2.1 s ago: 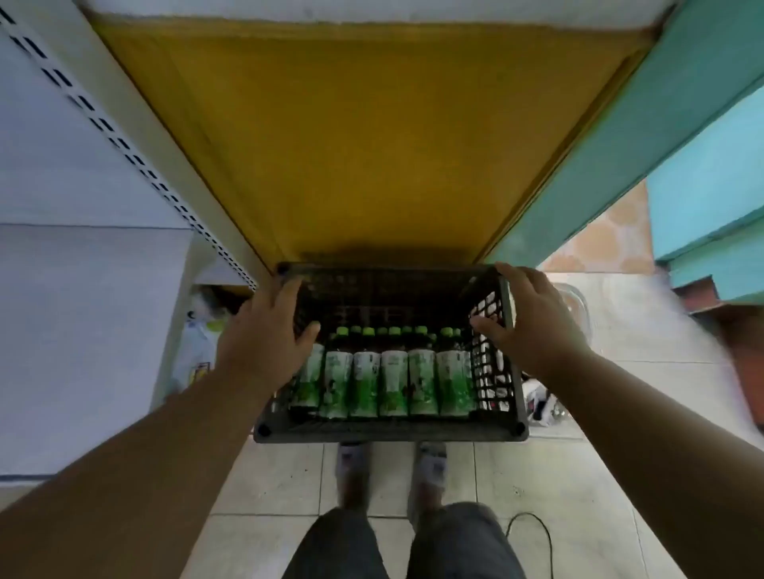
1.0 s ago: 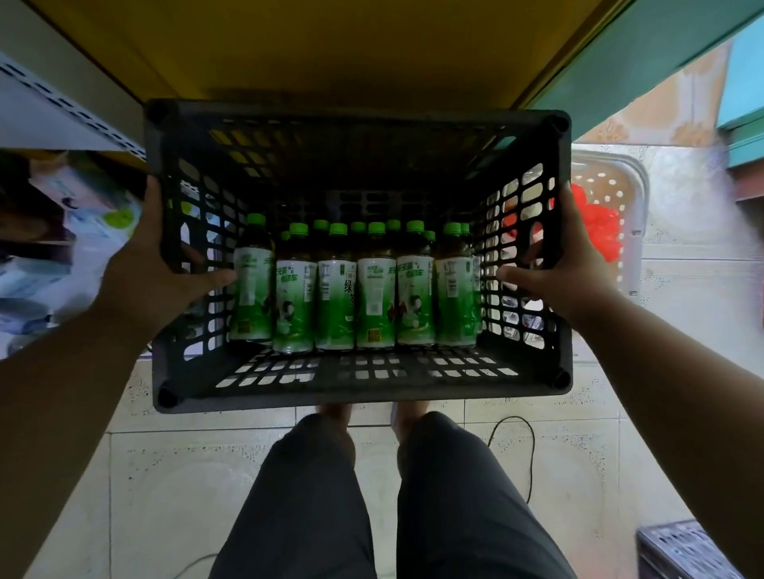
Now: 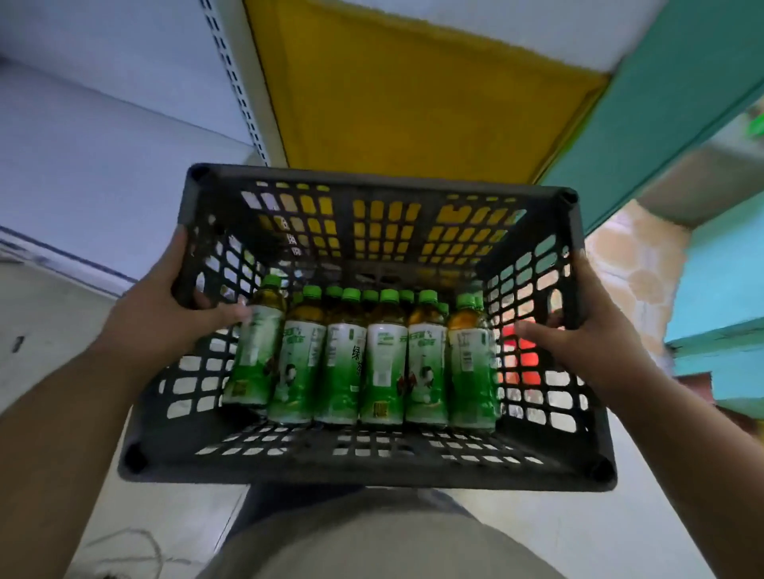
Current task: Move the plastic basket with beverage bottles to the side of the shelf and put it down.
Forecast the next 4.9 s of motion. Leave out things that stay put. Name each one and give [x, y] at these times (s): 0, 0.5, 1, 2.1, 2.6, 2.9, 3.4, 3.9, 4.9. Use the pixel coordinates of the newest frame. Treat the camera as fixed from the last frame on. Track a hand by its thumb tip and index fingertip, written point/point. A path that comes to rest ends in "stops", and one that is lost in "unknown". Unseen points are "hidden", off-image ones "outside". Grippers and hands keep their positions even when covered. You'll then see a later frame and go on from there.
black plastic basket: [376, 328] [149, 551] outside outside hidden hidden hidden hidden hidden
green tea bottle: [298, 358] outside outside outside outside hidden hidden hidden hidden
green tea bottle: [254, 344] outside outside outside outside hidden hidden hidden hidden
green tea bottle: [341, 358] [168, 562] outside outside outside hidden hidden hidden hidden
green tea bottle: [384, 359] [223, 522] outside outside outside hidden hidden hidden hidden
green tea bottle: [426, 361] [279, 481] outside outside outside outside hidden hidden hidden
left hand: [256, 298]/[180, 209] outside unknown
right hand: [511, 326]/[569, 242] [300, 432]/[325, 241] outside outside unknown

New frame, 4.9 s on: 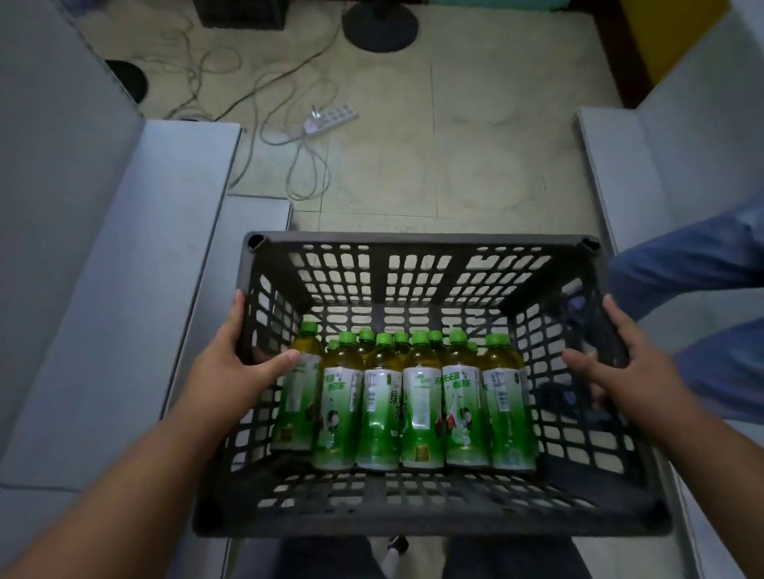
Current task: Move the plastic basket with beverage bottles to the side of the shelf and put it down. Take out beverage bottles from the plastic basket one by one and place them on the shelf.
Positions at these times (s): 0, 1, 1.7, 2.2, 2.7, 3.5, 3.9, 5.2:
black plastic basket: [426, 384] [380, 339] stops
green tea bottle: [340, 404] [342, 358] [340, 358] [340, 358] [339, 357] [216, 386] [47, 469] outside
green tea bottle: [300, 389] [321, 347] [323, 341] stops
green tea bottle: [381, 404] [362, 358] [355, 359] stops
green tea bottle: [421, 402] [382, 356] stops
green tea bottle: [463, 401] [402, 355] [397, 348] stops
left hand: [302, 352]/[240, 282] [318, 328]/[296, 301] [329, 377]/[304, 339] [328, 352]/[304, 320] [327, 351]/[300, 321] [219, 412]/[171, 387] [104, 473]/[24, 477] [91, 449]/[8, 488]
right hand: [565, 355]/[608, 291] [429, 324]/[455, 300] [365, 370]/[381, 343] [331, 345]/[344, 336] [329, 344]/[344, 328] [194, 396]/[196, 361] [25, 505]/outside outside

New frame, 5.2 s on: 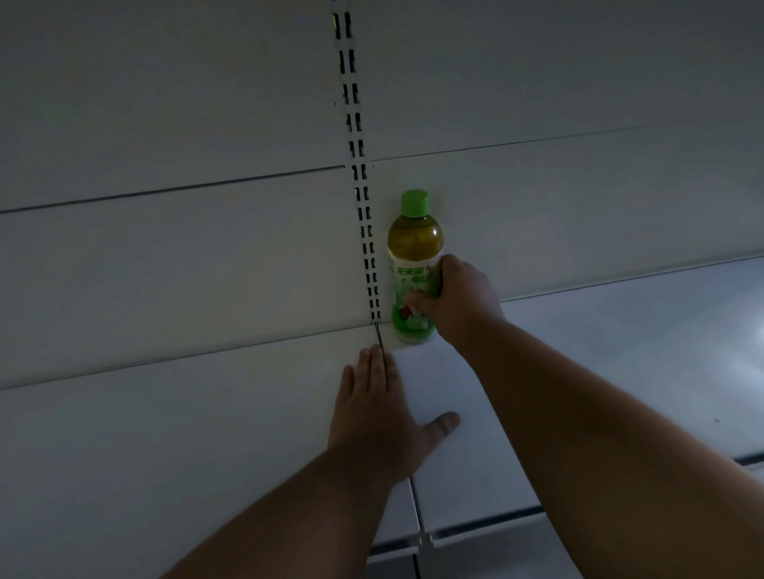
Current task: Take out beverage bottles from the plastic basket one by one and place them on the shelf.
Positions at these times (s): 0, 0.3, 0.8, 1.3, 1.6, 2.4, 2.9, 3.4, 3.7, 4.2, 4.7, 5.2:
green tea bottle: outside outside outside outside outside outside outside [685, 386] [524, 312] [499, 303] [461, 259] [458, 266]
left hand: [452, 409]/[382, 342] [453, 409]/[381, 344] outside outside outside outside outside [652, 523]/[551, 378] [522, 412]/[450, 344] [508, 407]/[434, 343] [508, 407]/[437, 342] [543, 421]/[494, 362]
right hand: [407, 298]/[430, 280] [439, 350]/[475, 297] outside outside outside outside outside [667, 370]/[717, 298] [496, 311]/[525, 265] [485, 327]/[527, 236] [454, 278]/[483, 250] [567, 393]/[575, 324]

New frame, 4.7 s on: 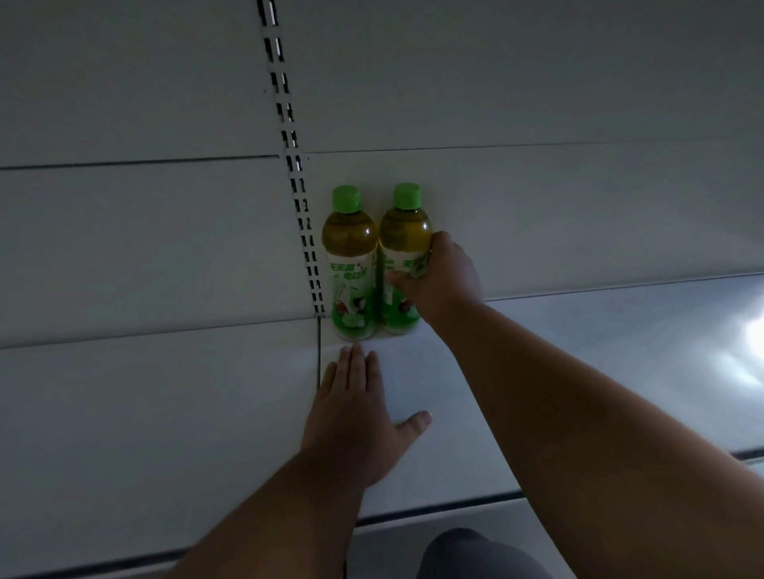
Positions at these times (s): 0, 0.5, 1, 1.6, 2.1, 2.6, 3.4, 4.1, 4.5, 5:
green tea bottle: outside outside outside outside outside outside [427, 510] [468, 314] [460, 266] [452, 259]
left hand: [425, 407]/[368, 338] [447, 422]/[414, 361] outside outside outside outside [438, 543]/[381, 400] [453, 410]/[404, 342] [450, 409]/[403, 342] [445, 415]/[409, 347]
right hand: [390, 277]/[423, 251] [473, 397]/[491, 330] outside outside outside outside [388, 428]/[460, 360] [442, 336]/[491, 283] [446, 307]/[471, 285] [459, 361]/[494, 307]

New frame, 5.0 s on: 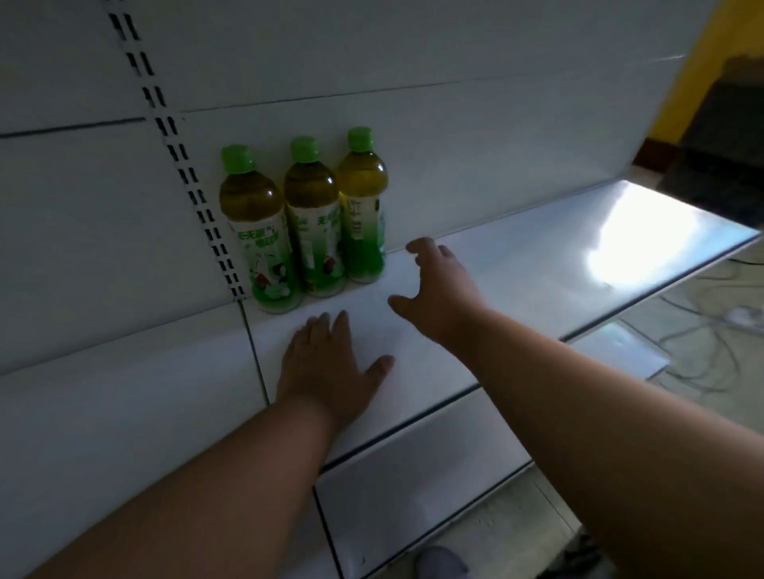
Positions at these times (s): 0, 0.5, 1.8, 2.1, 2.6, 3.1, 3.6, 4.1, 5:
green tea bottle: outside outside outside outside outside [470, 306] [448, 217] [405, 200] [405, 198]
left hand: [388, 352]/[341, 303] outside outside outside outside/[752, 529] [482, 395]/[413, 297] [453, 313]/[390, 275] [448, 319]/[392, 276] outside/[664, 476]
right hand: [390, 300]/[409, 245] outside outside outside outside [442, 306]/[475, 238] [430, 225]/[458, 178] [405, 235]/[417, 215] outside/[721, 474]

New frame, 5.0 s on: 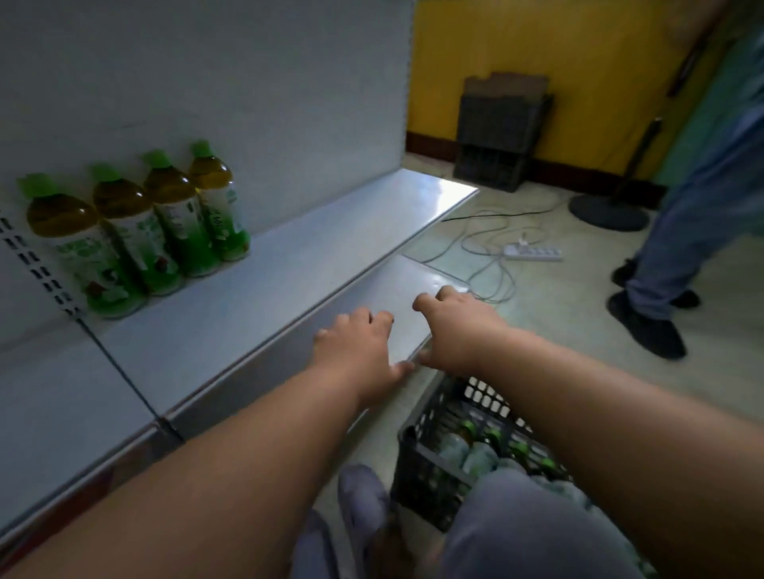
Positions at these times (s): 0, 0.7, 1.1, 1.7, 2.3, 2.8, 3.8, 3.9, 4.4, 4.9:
green tea bottle: [596, 502] [596, 502] [582, 508] [610, 423] [334, 209] [287, 198] [252, 183] [252, 182] [255, 182] hidden
left hand: [417, 358]/[390, 315] [579, 482]/[532, 426] [576, 478]/[530, 425] [563, 453]/[525, 401] [363, 297]/[333, 264] [304, 265]/[254, 247] [303, 268]/[256, 255] [303, 269]/[255, 255] [348, 281]/[324, 253] [602, 432]/[570, 372]
right hand: [412, 355]/[416, 305] [584, 471]/[613, 461] [558, 474]/[595, 479] [573, 414]/[600, 400] [322, 212]/[358, 163] [266, 203]/[282, 169] [257, 208]/[266, 196] [258, 214]/[270, 195] [370, 282]/[367, 233] [622, 436]/[637, 387]

